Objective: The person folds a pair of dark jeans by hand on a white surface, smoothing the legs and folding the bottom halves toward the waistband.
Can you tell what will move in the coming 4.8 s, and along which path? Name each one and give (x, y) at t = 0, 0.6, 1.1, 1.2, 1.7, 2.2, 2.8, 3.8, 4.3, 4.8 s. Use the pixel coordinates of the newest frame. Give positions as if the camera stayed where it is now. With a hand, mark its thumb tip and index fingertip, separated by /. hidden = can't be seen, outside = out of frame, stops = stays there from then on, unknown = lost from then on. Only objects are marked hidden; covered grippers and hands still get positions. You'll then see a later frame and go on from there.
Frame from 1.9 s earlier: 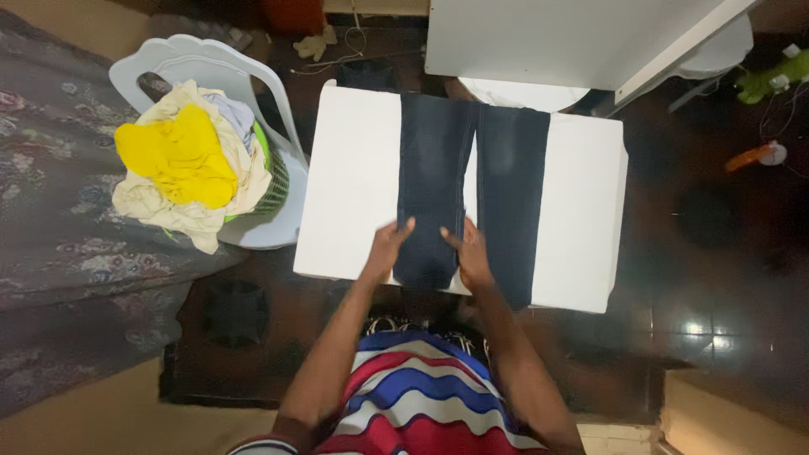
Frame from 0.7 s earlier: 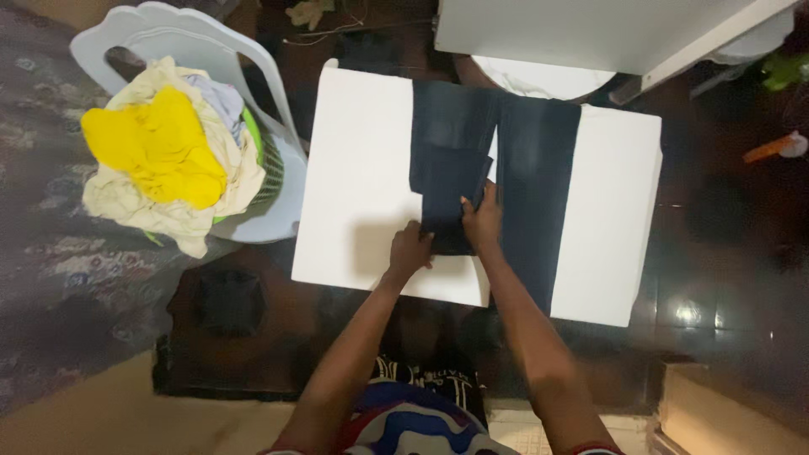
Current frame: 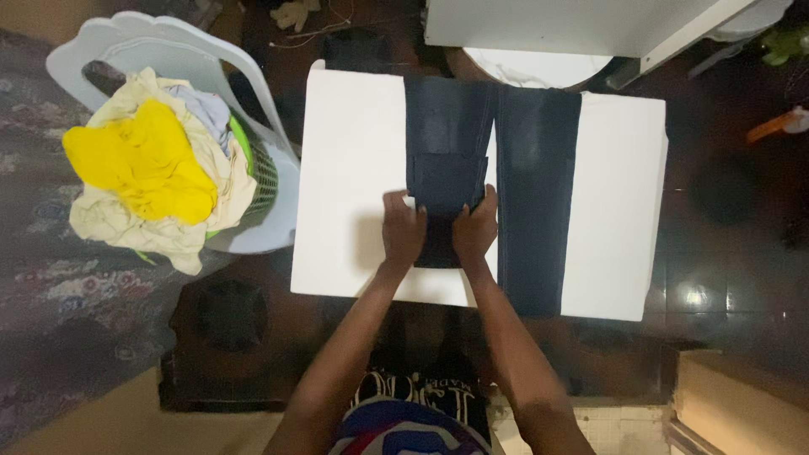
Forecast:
left hand: (422, 202)/(408, 195) (431, 150)/(428, 142) (434, 171)/(427, 143) (430, 172)/(421, 145) (450, 189)/(451, 161) (434, 161)/(430, 130) (431, 233)/(418, 229) (418, 296)/(411, 308) (408, 338)/(404, 339) (460, 242)/(437, 214)
right hand: (469, 202)/(489, 181) (474, 206)/(489, 190) (438, 191)/(455, 161) (449, 187)/(468, 159) (454, 189)/(473, 162) (455, 188)/(475, 160) (455, 190)/(475, 164) (420, 196)/(434, 177) (414, 177)/(423, 141) (419, 155)/(422, 122)

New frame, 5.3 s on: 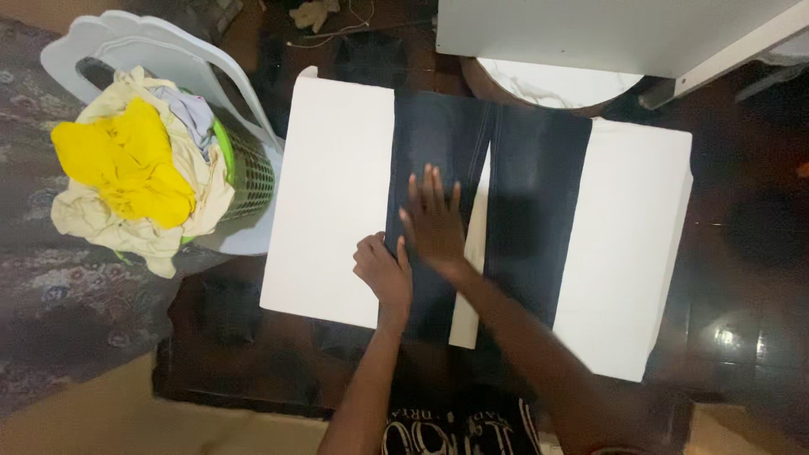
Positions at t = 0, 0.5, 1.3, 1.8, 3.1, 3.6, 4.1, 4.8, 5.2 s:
left hand: (399, 241)/(382, 236) (383, 238)/(380, 245) (411, 127)/(401, 123) (410, 78)/(392, 57) (462, 139)/(466, 114) (403, 165)/(391, 160) (408, 137)/(399, 136) (394, 130)/(384, 141) (401, 74)/(401, 73)
right hand: (401, 212)/(416, 175) (446, 169)/(462, 137) (415, 224)/(424, 194) (411, 222)/(422, 193) (409, 223)/(421, 194) (408, 218)/(421, 190) (411, 224)/(426, 194) (445, 147)/(462, 117) (445, 143)/(467, 116)

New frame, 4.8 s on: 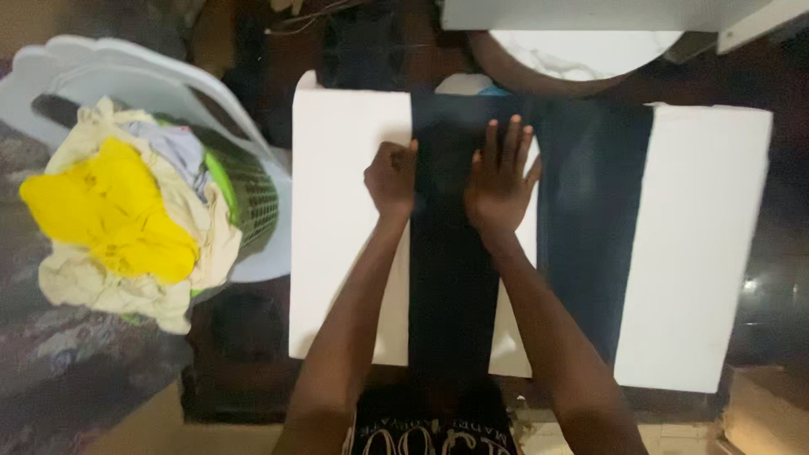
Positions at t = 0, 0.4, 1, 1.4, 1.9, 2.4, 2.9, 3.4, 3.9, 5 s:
dark jeans: (531, 209) (531, 209) (532, 197) (535, 194) (538, 210) (534, 207) (529, 213) (517, 219) (508, 219) (559, 145)
left hand: (415, 145)/(404, 158) (415, 76)/(414, 73) (447, 68)/(439, 80) (407, 38)/(397, 38) (471, 197)/(469, 164) (479, 207)/(474, 177) (539, 118)/(520, 117) (428, 145)/(399, 145) (416, 125)/(406, 131) (395, 76)/(401, 56)
right hand: (476, 160)/(494, 124) (476, 157)/(500, 123) (473, 156)/(497, 125) (473, 156)/(497, 127) (472, 158)/(501, 124) (584, 159)/(614, 140) (590, 149)/(620, 116) (608, 156)/(636, 153) (611, 122)/(604, 128) (746, 101)/(713, 102)

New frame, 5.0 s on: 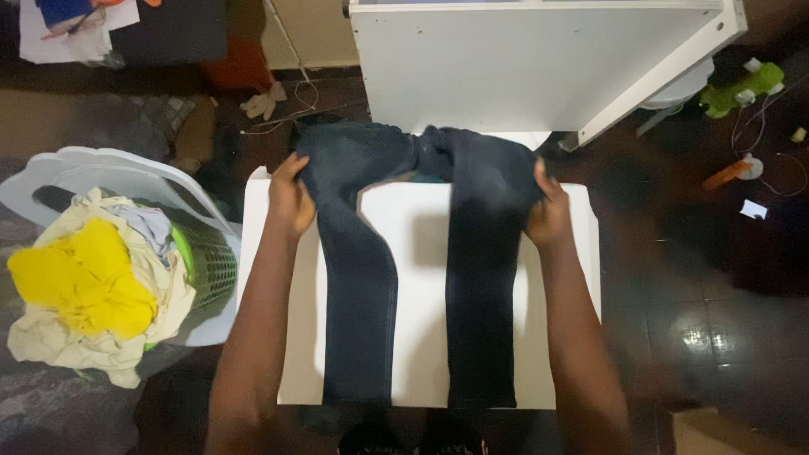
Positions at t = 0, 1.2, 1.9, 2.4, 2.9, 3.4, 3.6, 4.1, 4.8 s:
dark jeans: (423, 202) (418, 277) (418, 277) (418, 277) (418, 277) (417, 279) (416, 277) (431, 288) (424, 287)
left hand: (304, 158)/(313, 144) (324, 365)/(326, 356) (381, 250)/(363, 226) (380, 214)/(360, 191) (356, 198)/(328, 179) (408, 201)/(405, 181) (406, 218)/(403, 198) (415, 224)/(415, 214) (411, 230)/(420, 212)
right hand: (541, 171)/(526, 171) (526, 340)/(524, 350) (432, 250)/(434, 225) (443, 240)/(455, 214) (439, 236)/(452, 210) (440, 237)/(454, 210) (440, 235)/(454, 208) (426, 230)/(433, 231) (431, 232)/(431, 228)

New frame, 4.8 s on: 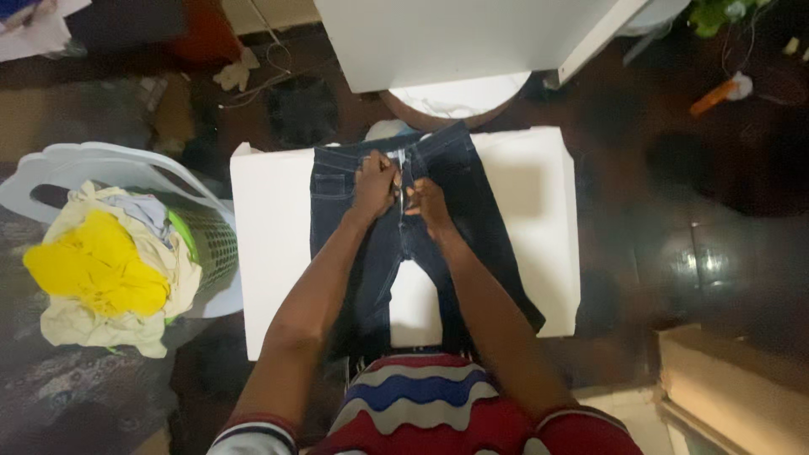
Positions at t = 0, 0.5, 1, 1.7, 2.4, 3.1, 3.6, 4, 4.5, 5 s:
left hand: (391, 191)/(396, 173) (392, 192)/(394, 174) (389, 187)/(391, 169) (387, 176)/(387, 160) (382, 171)/(379, 162) (385, 177)/(380, 174) (390, 173)/(390, 172) stops
right hand: (412, 191)/(411, 187) (400, 202)/(408, 192) (397, 201)/(411, 200) (396, 202)/(412, 201) (397, 205)/(408, 203) (407, 174)/(403, 176) (404, 188)/(407, 186) (402, 184)/(404, 183) (416, 181)/(405, 183) (413, 187)/(404, 185)

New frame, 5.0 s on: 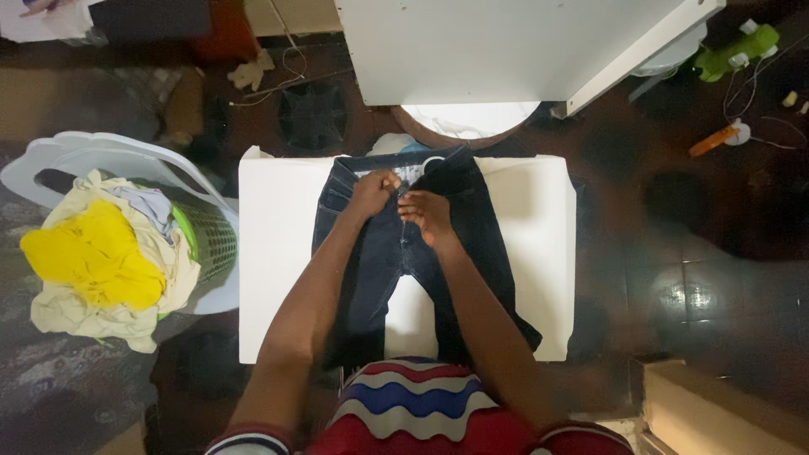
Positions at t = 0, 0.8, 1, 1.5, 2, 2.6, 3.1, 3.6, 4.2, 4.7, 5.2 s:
left hand: (393, 186)/(396, 183) (395, 184)/(400, 176) (395, 183)/(394, 181) (395, 183)/(394, 176) (399, 188)/(393, 180) (400, 182)/(393, 182) (392, 188)/(397, 188) (387, 190)/(394, 187) (397, 190)/(395, 188) (393, 175)/(391, 169) (389, 167)/(387, 157)
right hand: (418, 198)/(409, 195) (407, 195)/(404, 193) (406, 196)/(403, 195) (402, 195)/(401, 194) (400, 191)/(400, 195) (400, 198)/(400, 196) (401, 201)/(404, 202) (400, 199)/(406, 199) (400, 196)/(405, 200) (397, 207)/(402, 199) (407, 189)/(415, 175)

